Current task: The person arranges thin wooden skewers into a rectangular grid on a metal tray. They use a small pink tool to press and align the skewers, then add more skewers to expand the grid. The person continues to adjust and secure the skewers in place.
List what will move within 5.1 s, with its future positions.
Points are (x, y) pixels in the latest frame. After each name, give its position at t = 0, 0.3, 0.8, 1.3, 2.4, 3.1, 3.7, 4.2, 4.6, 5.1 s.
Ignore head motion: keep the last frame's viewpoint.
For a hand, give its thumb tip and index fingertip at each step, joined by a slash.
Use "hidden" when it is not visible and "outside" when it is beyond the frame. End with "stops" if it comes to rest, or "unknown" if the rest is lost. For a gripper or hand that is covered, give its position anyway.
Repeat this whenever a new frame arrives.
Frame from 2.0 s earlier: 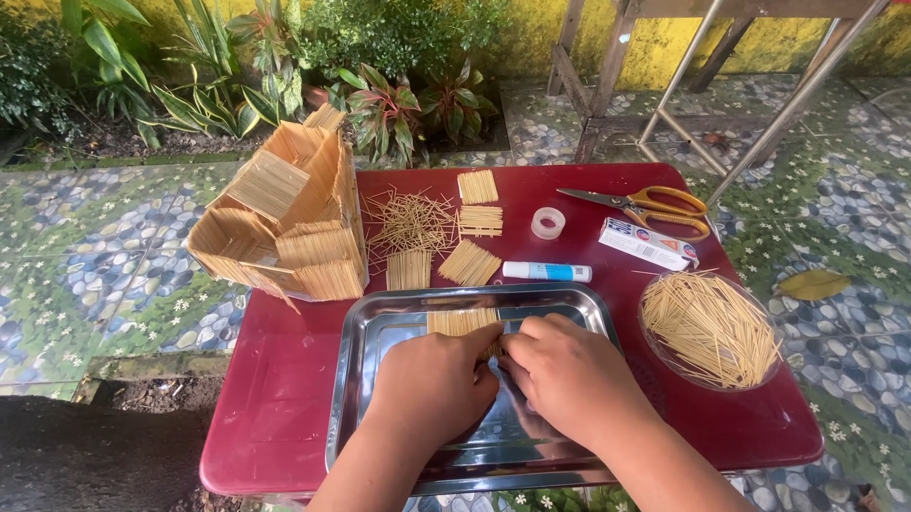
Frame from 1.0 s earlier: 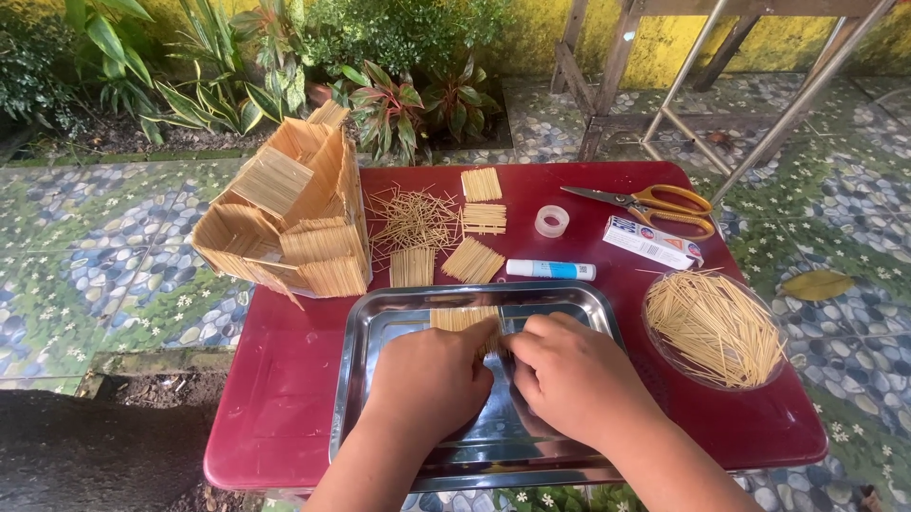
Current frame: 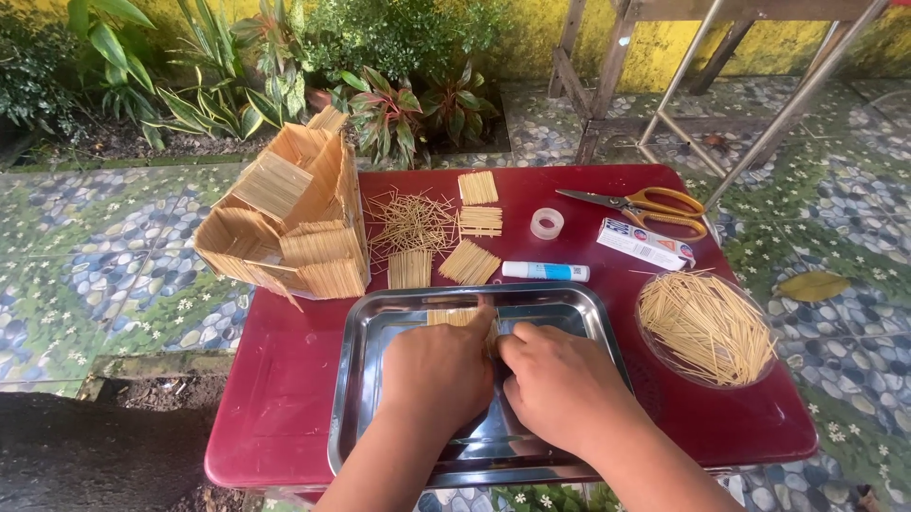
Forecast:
left hand: (475, 354)/(486, 306) (482, 354)/(488, 312) (479, 362)/(491, 322) (475, 363)/(491, 317) (487, 356)/(484, 332) (486, 351)/(485, 326) (454, 344)/(458, 283) (411, 334)/(432, 307) (402, 340)/(420, 318) (404, 338)/(424, 320)
right hand: (516, 376)/(524, 375) (513, 370)/(521, 373) (515, 375)/(518, 369) (514, 369)/(521, 372) (519, 374)/(523, 376) (515, 372)/(502, 355) (502, 366)/(493, 328) (502, 368)/(498, 337) (504, 369)/(498, 331) (504, 369)/(495, 325)

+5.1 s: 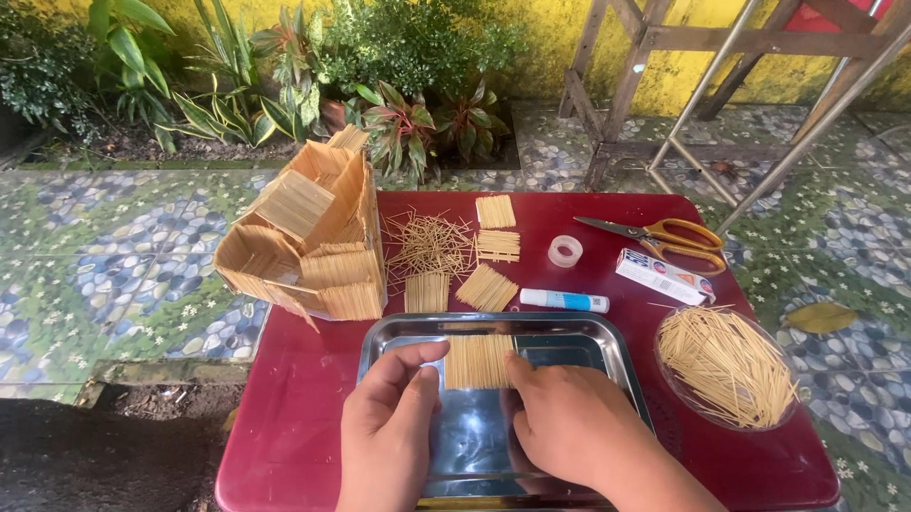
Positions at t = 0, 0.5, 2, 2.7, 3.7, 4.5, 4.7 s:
left hand: (426, 371)/(446, 352) (427, 372)/(447, 354) (423, 373)/(446, 357) (427, 375)/(450, 359) (433, 382)/(456, 363) (555, 491)/(565, 455) (556, 485)/(566, 451)
right hand: (524, 404)/(513, 356) (524, 403)/(514, 356) (520, 402)/(507, 359) (527, 406)/(508, 356) (544, 386)/(510, 346) (586, 413)/(579, 419) (683, 333)/(688, 316)

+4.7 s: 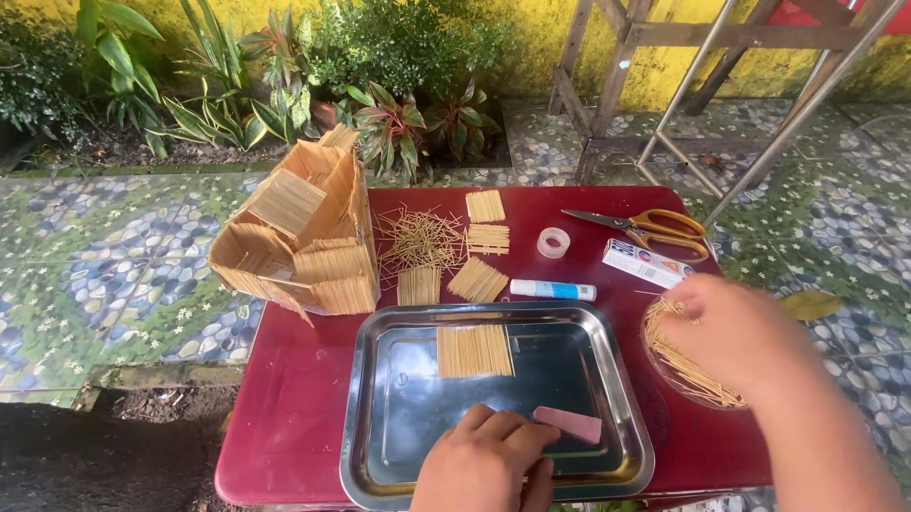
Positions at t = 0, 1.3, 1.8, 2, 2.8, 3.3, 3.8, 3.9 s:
small pink tool: (568, 422) (568, 422) (568, 422) (564, 419) (549, 404) stops
clear plastic protractor: hidden hidden (507, 433) (477, 423) (475, 402) stops
left hand: (544, 466)/(554, 433) outside/(676, 484) (477, 436)/(488, 416) (420, 433)/(427, 437) (517, 459)/(511, 420) (521, 457)/(514, 417) (539, 484)/(515, 415) (522, 456)/(516, 414)
right hand: (662, 316)/(669, 300) (648, 380)/(657, 396) (563, 398)/(548, 380) (529, 415)/(519, 393) (544, 411)/(555, 418) stops

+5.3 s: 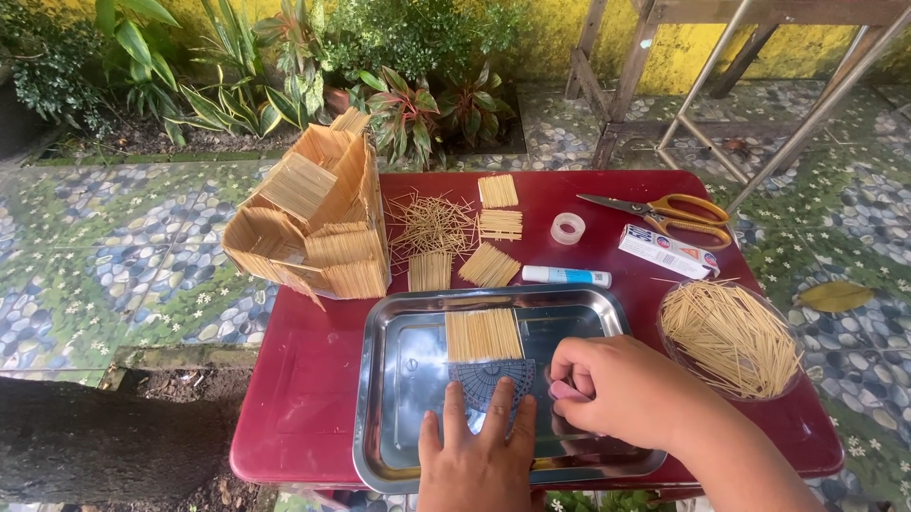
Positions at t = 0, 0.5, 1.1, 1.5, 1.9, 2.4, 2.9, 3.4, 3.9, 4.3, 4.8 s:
small pink tool: (565, 390) (566, 392) (568, 392) (567, 394) (583, 413) (583, 413) (583, 413) (583, 413) (583, 413) (572, 403) (542, 379)
clear plastic protractor: (490, 385) (489, 386) (518, 419) (489, 430) (483, 424) (475, 415) (467, 406) (397, 407) stops
single thin wooden skewer: hidden hidden hidden hidden hidden hidden hidden (511, 363) (502, 370) (506, 387) (513, 380)
left hand: (546, 464)/(531, 401) (545, 463)/(529, 403) (535, 463)/(506, 420) (494, 430)/(466, 425) (528, 446)/(511, 444) (477, 427)/(462, 407) (498, 403)/(482, 387) (520, 387)/(522, 393) (508, 375)/(529, 363) (504, 370)/(513, 386) (523, 396)/(527, 409)
right hand: (561, 396)/(571, 401) (563, 398)/(572, 403) (562, 398)/(567, 401) (562, 405)/(566, 403) (750, 307)/(742, 304) (719, 356)/(716, 351) (720, 318)/(708, 327) (525, 401)/(532, 412) (563, 362)/(549, 362) (554, 402)/(600, 418) (531, 398)/(525, 383)

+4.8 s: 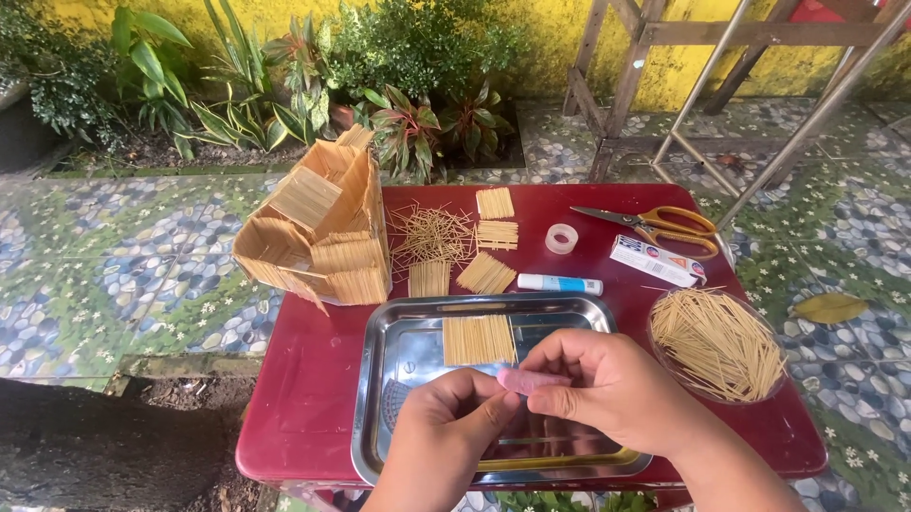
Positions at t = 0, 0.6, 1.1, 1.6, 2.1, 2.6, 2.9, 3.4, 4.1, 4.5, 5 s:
small pink tool: (534, 381) (547, 345) (557, 332) (560, 341) (547, 369) (539, 363) (536, 381) (540, 368) (538, 386) (577, 367) (556, 395)
left hand: (515, 395)/(518, 408) (505, 395)/(512, 416) (493, 387)/(518, 409) (508, 393)/(510, 418) (496, 386)/(498, 396) (500, 380)/(506, 389) (515, 395)/(520, 411) (512, 400)/(523, 415) (512, 399)/(510, 427) (509, 394)/(519, 402) (514, 400)/(508, 411)
right hand: (522, 396)/(516, 384) (526, 351)/(542, 372) (547, 346)/(565, 362) (558, 350)/(540, 347) (535, 384)/(528, 374) (529, 372)/(531, 379) (523, 390)/(518, 402) (529, 376)/(527, 389) (519, 391)/(528, 410) (545, 388)/(544, 355) (511, 449)/(500, 362)

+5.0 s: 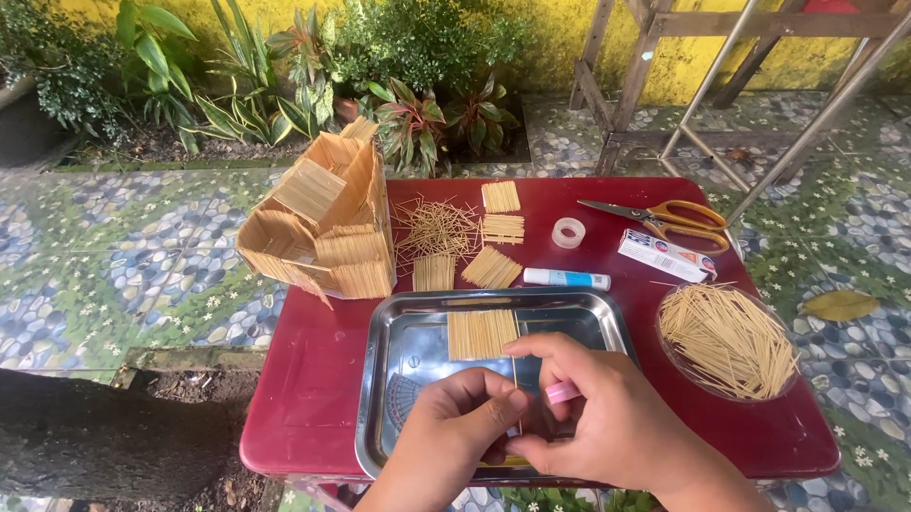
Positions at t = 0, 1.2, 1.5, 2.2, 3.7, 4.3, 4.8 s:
small pink tool: (564, 391) (560, 389) (574, 371) (570, 381) (564, 393) (575, 402) (573, 427)
single thin wooden skewer: (517, 391) (518, 396) (507, 390) (508, 394) (517, 384) (518, 371) (519, 361)
left hand: (521, 396)/(515, 407) (517, 392)/(509, 408) (503, 381)/(515, 388) (509, 386)/(502, 398) (523, 396)/(515, 411) (505, 382)/(508, 394) (501, 373)/(509, 364)
right hand: (517, 445)/(507, 357) (511, 461)/(505, 341) (540, 393)/(524, 334) (522, 439)/(517, 330) (517, 434)/(507, 351) (558, 400)/(589, 418) (533, 377)/(527, 372)

